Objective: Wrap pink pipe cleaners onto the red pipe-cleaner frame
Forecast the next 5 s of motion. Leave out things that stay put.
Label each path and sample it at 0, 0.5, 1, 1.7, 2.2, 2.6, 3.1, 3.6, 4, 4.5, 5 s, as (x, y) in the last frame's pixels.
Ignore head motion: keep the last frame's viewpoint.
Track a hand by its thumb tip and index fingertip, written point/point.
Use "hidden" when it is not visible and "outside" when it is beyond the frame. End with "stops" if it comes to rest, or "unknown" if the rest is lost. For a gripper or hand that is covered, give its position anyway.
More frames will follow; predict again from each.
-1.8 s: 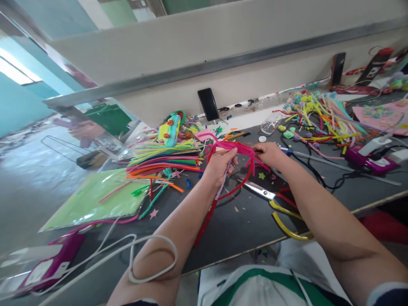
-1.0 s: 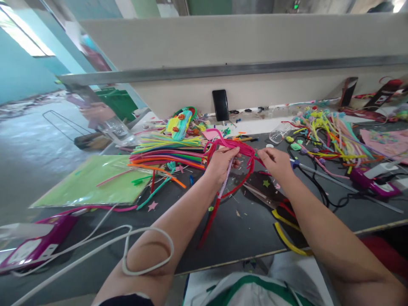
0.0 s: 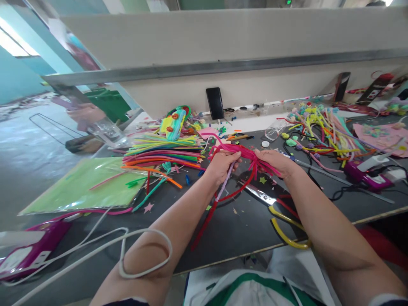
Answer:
red pipe-cleaner frame with pink strands: (242, 154) (242, 155) (241, 155) (241, 157) (241, 158) (235, 155) (241, 142) (236, 146) stops
left hand: (242, 153)/(240, 159) (243, 153)/(239, 159) (240, 151)/(238, 162) (241, 151)/(238, 160) (240, 152)/(239, 161) (244, 156)/(241, 161) (234, 141)/(235, 142) (247, 153)/(245, 154) (245, 155)/(243, 158) (248, 156)/(244, 159) (246, 157)/(243, 162)
right hand: (253, 150)/(252, 163) (251, 157)/(250, 163) (251, 158)/(250, 163) (250, 159)/(250, 166) (249, 161)/(249, 166) (250, 162)/(248, 166) (258, 148)/(255, 151) (249, 155)/(251, 163) (249, 155)/(253, 163) (249, 156)/(254, 165) (250, 157)/(260, 164)

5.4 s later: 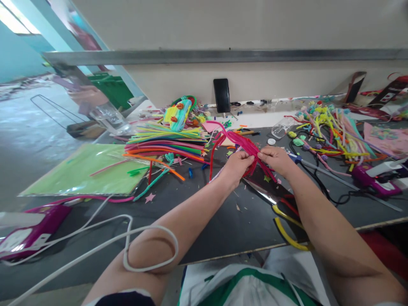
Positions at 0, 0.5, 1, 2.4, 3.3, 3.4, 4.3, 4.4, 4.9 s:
left hand: (258, 157)/(253, 162) (258, 159)/(255, 162) (257, 156)/(255, 157) (262, 157)/(256, 160) (258, 152)/(257, 154) (256, 150)/(253, 155) (254, 156)/(257, 152) stops
right hand: (258, 155)/(267, 162) (256, 155)/(268, 162) (261, 159)/(259, 159) (260, 158)/(261, 158) (257, 151)/(256, 153) stops

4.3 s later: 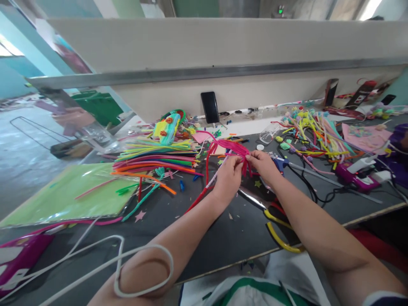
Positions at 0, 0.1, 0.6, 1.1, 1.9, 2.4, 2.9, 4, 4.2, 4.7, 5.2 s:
red pipe-cleaner frame with pink strands: (232, 149) (232, 149) (230, 152) (229, 153) (229, 153) (231, 154) (230, 155) (237, 149) (236, 152) (233, 155) (236, 156)
left hand: (242, 164)/(244, 160) (242, 165)/(245, 159) (243, 167)/(245, 161) (249, 166)/(244, 170) (248, 167)/(243, 174) (242, 167)/(244, 175) (239, 168)/(241, 174) (211, 142)/(206, 130) (221, 147)/(220, 141) (217, 138)/(216, 141) (220, 142)/(217, 147)
right hand: (245, 156)/(248, 161) (245, 156)/(248, 161) (244, 159)/(247, 162) (244, 162)/(246, 161) (246, 167)/(248, 161) (245, 166)/(247, 168) (244, 166)/(243, 170) (261, 149)/(260, 150) (260, 151)/(260, 152) (255, 153)/(252, 153) (256, 150)/(256, 158)

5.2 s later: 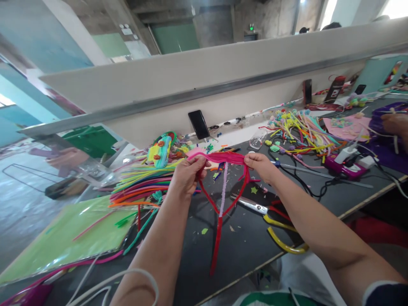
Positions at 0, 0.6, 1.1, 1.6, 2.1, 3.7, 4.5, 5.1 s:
red pipe-cleaner frame with pink strands: (226, 168) (230, 168) (236, 165) (227, 168) (221, 172) (221, 175) (213, 171) (215, 166)
left hand: (208, 158)/(207, 163) (208, 157)/(204, 154) (237, 170)/(236, 167) (240, 167)/(236, 171) (237, 170)/(235, 175) unknown
right hand: (243, 159)/(245, 166) (246, 157)/(247, 164) (246, 159)/(247, 165) (241, 164)/(243, 168) (238, 166)/(241, 171) (238, 168)/(241, 173) (236, 172)/(238, 174) (242, 162)/(242, 163)

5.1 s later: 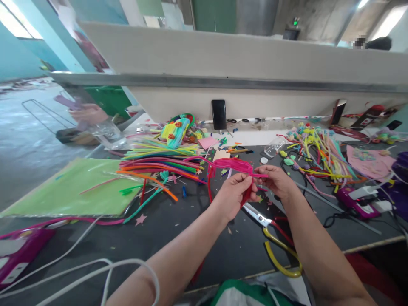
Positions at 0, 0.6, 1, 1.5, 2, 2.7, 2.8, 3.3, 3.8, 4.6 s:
red pipe-cleaner frame with pink strands: (232, 167) (239, 162) (238, 162) (234, 162) (235, 170) (233, 174) (233, 176) (241, 177) (235, 173) (237, 173)
left hand: (255, 178)/(253, 182) (263, 181)/(259, 190) (262, 181)/(259, 189) (254, 180)/(255, 184) (248, 178)/(248, 179) (249, 182)/(245, 184) (249, 184)/(245, 184) (240, 184)/(239, 172) (242, 187)/(245, 185) (201, 160)/(194, 154)
right hand: (259, 171)/(258, 171) (261, 176)/(261, 179) (259, 175)/(260, 180) (253, 172)/(254, 179) (252, 172)/(254, 181) (249, 176)/(255, 183) (248, 177)/(254, 183) (248, 176)/(255, 183) (248, 175)/(253, 182) (257, 166)/(257, 172)

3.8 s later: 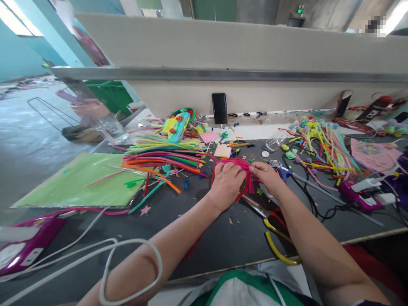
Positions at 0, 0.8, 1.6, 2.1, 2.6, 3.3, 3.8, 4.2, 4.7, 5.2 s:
red pipe-cleaner frame with pink strands: (236, 165) (238, 166) (236, 167) (238, 170) (240, 170) (238, 168) (236, 169) (235, 171) (236, 171) (246, 175)
left hand: (243, 179)/(246, 177) (200, 151)/(194, 144) (218, 158)/(223, 161) (222, 162)/(226, 166) (222, 163)/(228, 167) (219, 161)/(225, 162) (216, 160)/(222, 162) (218, 161)/(223, 162) (217, 162)/(223, 163) (232, 166)/(238, 170)
right hand: (249, 167)/(253, 174) (258, 158)/(258, 165) (257, 162)/(254, 164) (254, 167)/(256, 172) (255, 168)/(255, 155) (257, 164)/(259, 153) (258, 165)/(258, 153) (256, 165)/(260, 156) (255, 166)/(259, 156) (253, 170)/(249, 163)

